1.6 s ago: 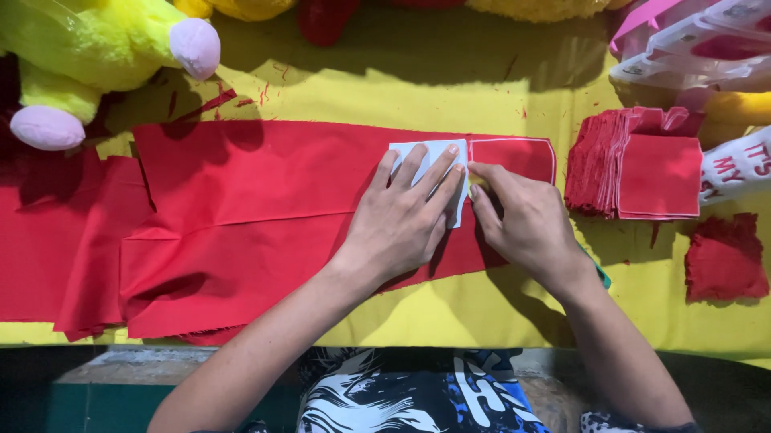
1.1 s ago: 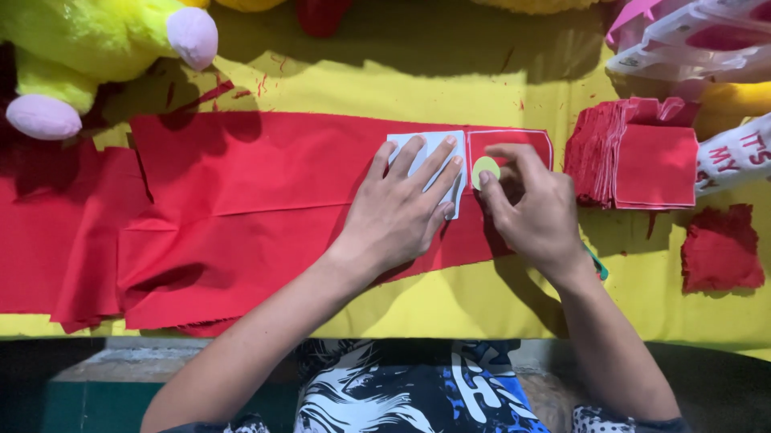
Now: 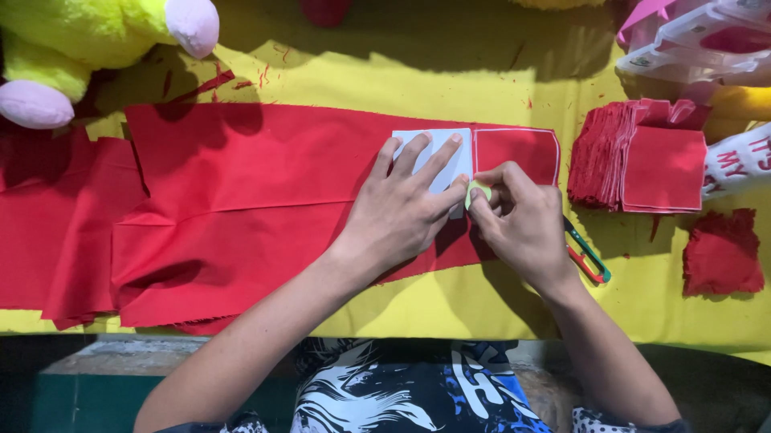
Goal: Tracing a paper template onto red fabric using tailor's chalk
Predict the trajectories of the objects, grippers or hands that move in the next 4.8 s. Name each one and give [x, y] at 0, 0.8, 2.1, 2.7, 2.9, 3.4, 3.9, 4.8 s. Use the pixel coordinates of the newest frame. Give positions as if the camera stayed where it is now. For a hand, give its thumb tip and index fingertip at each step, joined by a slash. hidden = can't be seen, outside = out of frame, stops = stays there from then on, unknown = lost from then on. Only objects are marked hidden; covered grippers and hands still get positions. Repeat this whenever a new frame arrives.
round yellow tailor's chalk: [478, 194] [490, 207] [487, 210] [463, 222] [455, 225] [464, 222] [450, 225] [435, 226]
left hand: [450, 200]/[457, 183] [454, 203]/[459, 185] [456, 206]/[460, 184] [454, 205]/[463, 181] [454, 206]/[465, 179] [454, 206]/[465, 181] [441, 197]/[463, 183] [409, 219]/[447, 195]
right hand: [479, 191]/[475, 179] [494, 204]/[483, 188] [493, 216]/[485, 195] [476, 226]/[470, 220] [464, 228]/[458, 223] [478, 228]/[473, 222] [463, 229]/[454, 225] [452, 232]/[436, 222]

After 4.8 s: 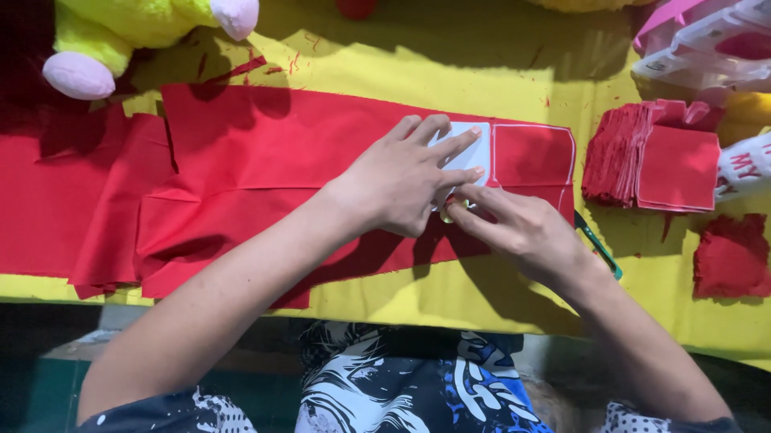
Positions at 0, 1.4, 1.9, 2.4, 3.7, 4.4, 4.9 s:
round yellow tailor's chalk: [453, 210] [459, 198] [448, 208] [444, 209] hidden [467, 204] [467, 205]
left hand: [427, 205]/[464, 183] [426, 206]/[468, 171] [425, 202]/[444, 185] [426, 206]/[451, 179] [426, 202]/[448, 179] [427, 205]/[452, 179] [427, 205]/[456, 179]
right hand: [470, 217]/[454, 207] [477, 203]/[462, 190] [462, 211]/[450, 199] [455, 221]/[447, 206] [473, 203]/[462, 198] [469, 218]/[474, 210] [474, 219]/[469, 206]

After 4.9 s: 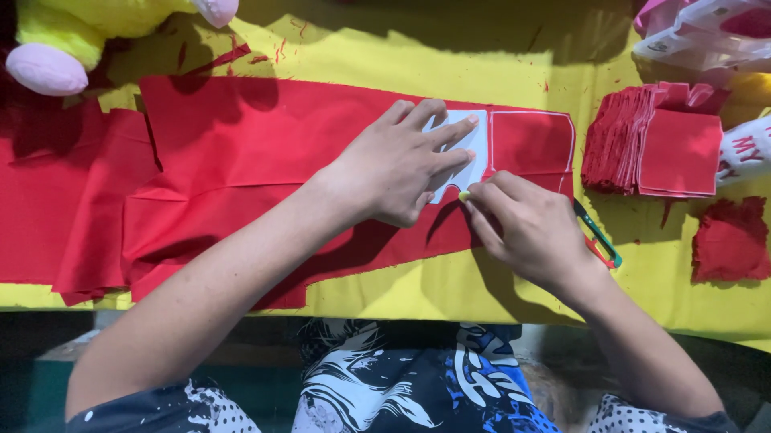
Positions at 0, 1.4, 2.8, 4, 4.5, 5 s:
round yellow tailor's chalk: [466, 196] [440, 205] [460, 104] [473, 105] [487, 105] [498, 105]
left hand: [425, 197]/[454, 169] [428, 193]/[454, 169] [453, 197]/[476, 152] [456, 198]/[475, 152] [455, 198]/[477, 152] [446, 198]/[471, 158]
right hand: [473, 210]/[468, 197] [453, 212]/[445, 205] [478, 104]/[461, 101] [476, 102]/[479, 107] [498, 104]/[493, 102] [500, 111]/[496, 90]

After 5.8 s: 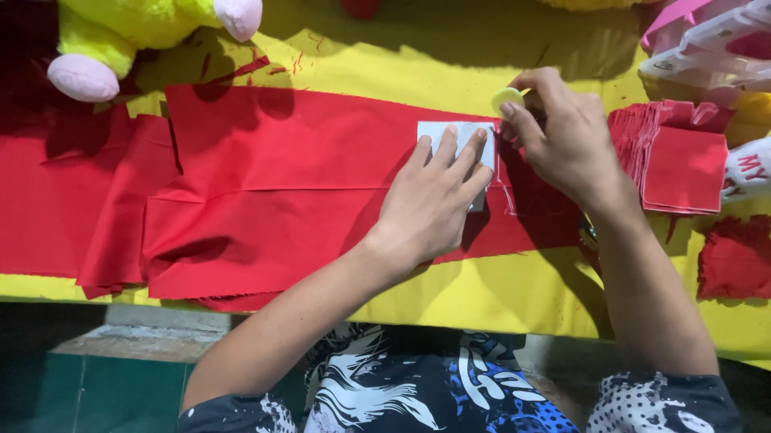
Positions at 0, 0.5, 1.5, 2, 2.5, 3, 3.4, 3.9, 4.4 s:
round yellow tailor's chalk: [507, 102] [425, 127] [414, 130] [409, 132] [434, 126] [473, 117] [492, 204] hidden hidden
left hand: [461, 202]/[483, 162] [477, 208]/[492, 171] [476, 219]/[490, 164] [473, 229]/[479, 181] [473, 212]/[486, 171] [466, 174]/[478, 165] [444, 156]/[462, 161] [462, 145]/[451, 149] [449, 153]/[443, 155]
right hand: [507, 105]/[517, 89] [431, 113]/[420, 116] [430, 147]/[437, 166] [425, 116]/[432, 134] [424, 145]/[417, 161] [480, 105]/[475, 106] [494, 221]/[495, 198] [421, 203]/[407, 189] [422, 193]/[414, 203]

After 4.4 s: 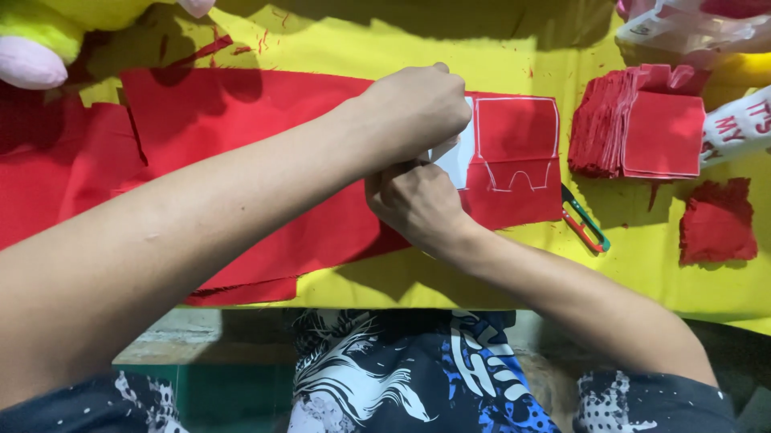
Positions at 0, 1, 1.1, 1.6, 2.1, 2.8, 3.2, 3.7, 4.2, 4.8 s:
round yellow tailor's chalk: hidden [416, 184] [421, 173] hidden hidden hidden [412, 167] [444, 179] [430, 175] [414, 171]
left hand: [428, 129]/[423, 132] [445, 129]/[422, 134] [440, 127]/[424, 130] [448, 128]/[428, 127] [442, 129]/[422, 130] [448, 132]/[421, 130] [430, 128]/[416, 136] [448, 135]/[424, 136] stops
right hand: [402, 173]/[395, 183] [426, 195]/[432, 213] [430, 181]/[437, 181] [398, 166]/[390, 149] [404, 179]/[404, 155] [403, 174]/[401, 151] [417, 190]/[414, 163] [450, 188]/[454, 186] [412, 174]/[413, 166] [416, 192]/[424, 190]

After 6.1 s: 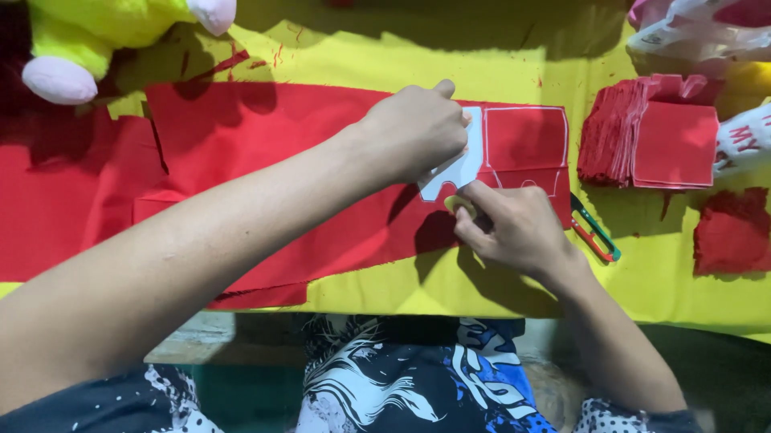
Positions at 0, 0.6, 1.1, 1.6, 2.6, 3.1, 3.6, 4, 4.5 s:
white vest-shaped paper template: [446, 148] [434, 157] [373, 192] [378, 214] stops
round yellow tailor's chalk: [460, 206] [509, 168] [510, 173] [503, 175] [477, 182] [469, 188] [429, 177] [401, 157] [399, 158]
left hand: [427, 147]/[431, 145] [410, 185]/[439, 151] [392, 216]/[354, 208] [395, 235]/[350, 235] [422, 271]/[407, 209] [423, 267]/[406, 202] [423, 266]/[404, 202] [425, 266]/[403, 205] [423, 261]/[405, 199]
right hand: [462, 212]/[476, 211] [511, 167]/[506, 165] [515, 171]/[507, 172] [508, 172]/[502, 172] [478, 187]/[477, 177] [471, 192]/[469, 184] [429, 187]/[432, 177] [400, 165]/[399, 142] [397, 168]/[395, 146]

